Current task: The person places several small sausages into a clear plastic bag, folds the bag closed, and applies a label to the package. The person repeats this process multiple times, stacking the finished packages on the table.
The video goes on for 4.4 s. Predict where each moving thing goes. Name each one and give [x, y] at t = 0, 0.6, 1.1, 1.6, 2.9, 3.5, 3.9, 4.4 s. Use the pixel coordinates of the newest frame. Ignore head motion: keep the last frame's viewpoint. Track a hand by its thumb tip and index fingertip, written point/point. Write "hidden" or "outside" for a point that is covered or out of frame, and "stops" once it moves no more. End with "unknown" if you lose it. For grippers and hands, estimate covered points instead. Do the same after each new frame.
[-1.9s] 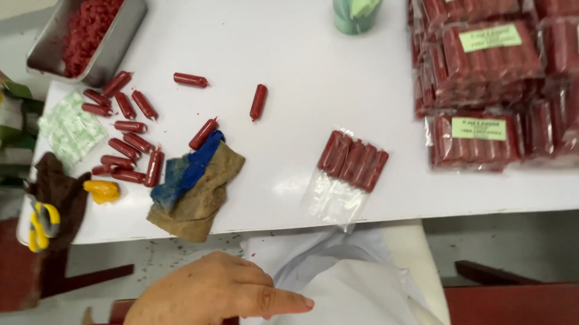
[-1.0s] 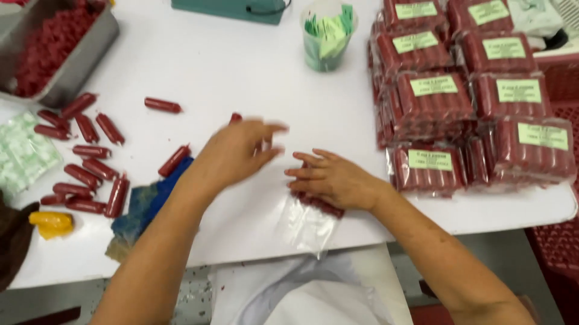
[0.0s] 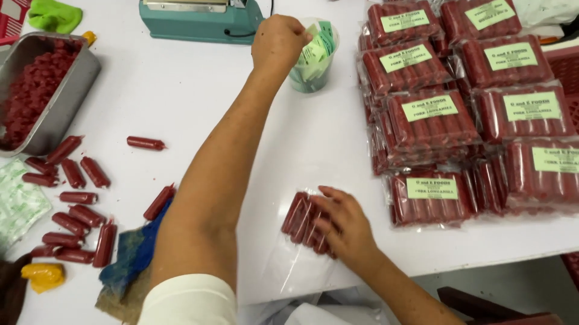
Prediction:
clear bag of sausages: [304, 237] [305, 268] [296, 263] [296, 262] [321, 241] [302, 254] [301, 260] [316, 279]
green paper label: [314, 43] [310, 279] [267, 282] [246, 272] [319, 232] [319, 237] [321, 244] hidden
left hand: [309, 42]/[306, 46] [315, 277]/[310, 243] [256, 289]/[251, 263] [244, 285]/[235, 269] [320, 240]/[314, 244] [271, 229]/[266, 224] [177, 269]/[162, 260] [281, 321]/[250, 228]
right hand: [320, 220]/[318, 197] [320, 262]/[319, 224] [317, 231]/[310, 203] [339, 242]/[339, 217] [344, 238]/[323, 228] [316, 214]/[300, 209] [283, 227]/[285, 220] [356, 255]/[345, 247]

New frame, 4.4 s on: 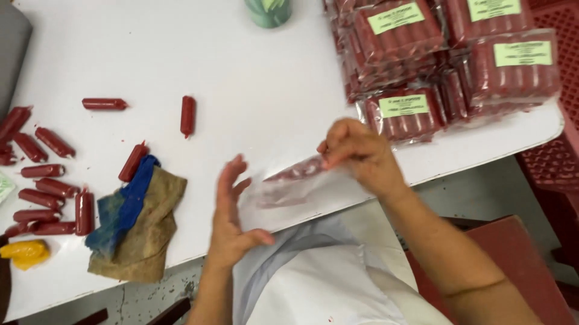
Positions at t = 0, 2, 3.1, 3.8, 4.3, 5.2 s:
clear plastic bag: hidden hidden [248, 249] [300, 134] [303, 136] [294, 135]
small red sausage: [187, 116] [187, 116] [187, 116] [215, 132] [235, 144] [237, 149]
left hand: [270, 238]/[228, 163] [215, 170]/[211, 153] [233, 245]/[245, 245] [221, 107]/[186, 87] [225, 155]/[219, 147] [142, 150]/[139, 138]
right hand: [334, 167]/[323, 165] [389, 188]/[383, 172] [269, 273]/[245, 195] [299, 151]/[317, 104] [290, 184]/[289, 182] [299, 181]/[291, 177]

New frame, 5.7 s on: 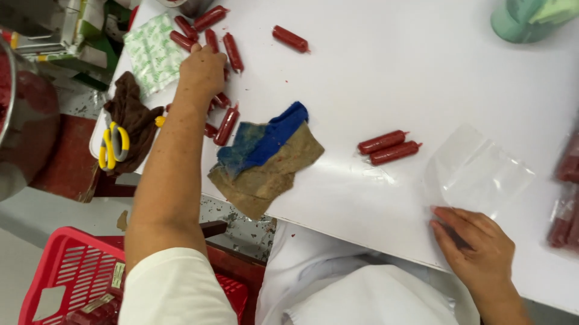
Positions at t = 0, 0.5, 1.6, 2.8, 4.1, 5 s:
clear plastic bag: [478, 176] [484, 182] [484, 181] [479, 204] [429, 194] [428, 194]
small red sausage: [394, 153] [394, 153] [417, 142] hidden [434, 215] [440, 222]
small red sausage: [382, 142] [382, 142] [404, 124] hidden [434, 201] [430, 204]
small red sausage: [292, 99] [390, 130] hidden hidden [444, 189] [427, 188]
small red sausage: [222, 98] [222, 98] hidden [405, 235] [439, 176] [430, 174]
left hand: [216, 73]/[221, 64] [374, 144]/[392, 125] [407, 167]/[423, 154] [425, 243]/[430, 208] [417, 212]/[428, 194] [421, 226]/[423, 211]
right hand: [437, 219]/[439, 211] [453, 226]/[434, 215] [450, 223]/[431, 210] [438, 249]/[429, 204] [472, 194]/[476, 179] [452, 205]/[466, 182]

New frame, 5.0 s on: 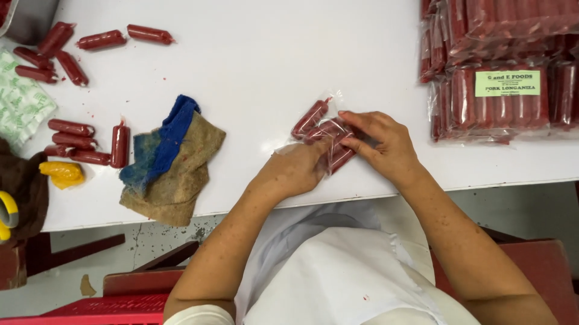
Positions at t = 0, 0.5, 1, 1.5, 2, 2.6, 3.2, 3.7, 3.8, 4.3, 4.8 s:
clear plastic bag: [321, 137] [310, 145] [314, 141] [314, 144] [321, 138] [334, 122] [326, 129] [332, 127] [333, 125] [333, 134] [310, 148]
small red sausage: [341, 159] [335, 160] [340, 157] [339, 161] [345, 156] [362, 128] [357, 115] [355, 130] [355, 131] [359, 136] [333, 171]
small red sausage: [331, 146] [328, 148] [334, 145] [334, 148] [337, 145] [353, 117] [345, 112] [343, 118] [344, 117] [348, 130] [329, 159]
small red sausage: [324, 133] [318, 127] [321, 124] [319, 125] [321, 121] [328, 105] [316, 110] [316, 103] [317, 102] [327, 110] [324, 128]
small red sausage: [310, 118] [306, 119] [309, 117] [308, 117] [309, 115] [314, 102] [302, 109] [302, 102] [303, 101] [316, 102] [323, 115]
small red sausage: [149, 34] [149, 34] [217, 125] [305, 158] [318, 144] [341, 110] [331, 110] [330, 107] [333, 106] [338, 123] [327, 144]
left hand: [326, 168]/[327, 155] [181, 82]/[196, 69] [223, 139]/[218, 129] [302, 165]/[302, 151] [292, 167]/[294, 163] [292, 140]/[282, 140] [297, 174]/[292, 181] [341, 159]/[339, 126] [340, 151]/[336, 122] [331, 142]/[340, 128] [266, 158]/[246, 130]
right hand: [341, 140]/[343, 114] [340, 137]/[332, 121] [345, 131]/[339, 110] [349, 137]/[341, 107] [359, 107]/[343, 81] [299, 168]/[278, 144] [336, 152]/[318, 132] [351, 176]/[348, 172] [348, 178]/[346, 174] [323, 195]/[321, 184] [331, 165]/[339, 129]

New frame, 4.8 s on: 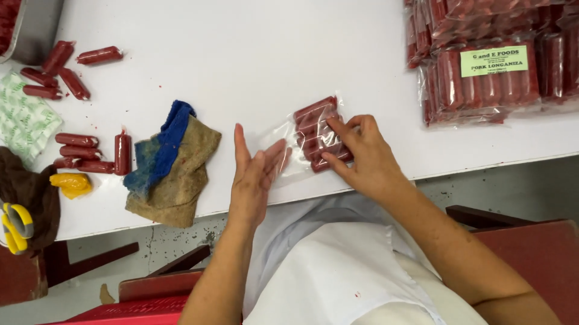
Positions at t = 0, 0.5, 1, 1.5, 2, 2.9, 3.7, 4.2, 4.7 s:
green paper label: hidden hidden hidden hidden hidden hidden outside outside [285, 104]
left hand: [259, 153]/[240, 128] [288, 135]/[257, 108] [277, 152]/[243, 122] [293, 154]/[252, 118] [283, 149]/[237, 116] [207, 148]/[202, 151] [174, 185]/[140, 162] [175, 174]/[161, 160] [239, 158]/[211, 130]
right hand: [325, 157]/[330, 121] [315, 169]/[310, 117] [313, 174]/[312, 115] [312, 176]/[304, 123] [312, 178]/[307, 121] [314, 176]/[306, 119] outside outside [286, 109]/[295, 106]

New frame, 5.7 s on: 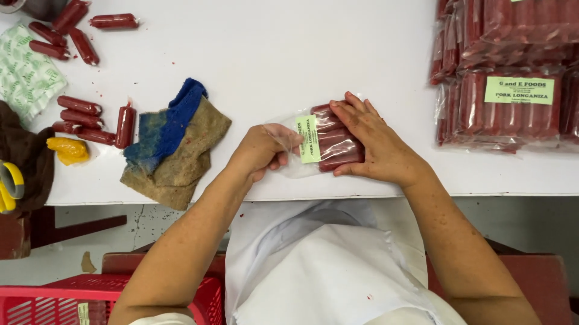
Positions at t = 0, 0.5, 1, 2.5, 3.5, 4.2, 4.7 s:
clear plastic bag: [321, 140] [325, 139] [299, 157] [299, 157] [288, 156] [334, 160] [336, 143]
small red sausage: [340, 162] [340, 162] [328, 177] [328, 177] hidden hidden hidden
small red sausage: [338, 150] [335, 155] [331, 162] [331, 162] hidden hidden hidden
small red sausage: [331, 123] [330, 128] [329, 134] [329, 134] hidden hidden hidden
small red sausage: [326, 110] [327, 110] [319, 121] [319, 121] hidden hidden hidden
small red sausage: [336, 136] [333, 141] [330, 148] [330, 148] hidden hidden hidden
green paper label: [308, 138] [329, 133] [316, 146] [316, 146] hidden hidden hidden
left hand: [301, 141]/[301, 142] [306, 142]/[305, 133] [303, 254]/[299, 182] [23, 274]/[56, 187] [270, 223]/[223, 127] [312, 160]/[313, 151] [338, 182]/[340, 158]
right hand: [333, 181]/[329, 106] [333, 178]/[323, 115] [244, 202]/[211, 172] [197, 311]/[157, 292] [333, 122]/[335, 115] [355, 159]/[363, 144] [367, 135]/[401, 85]

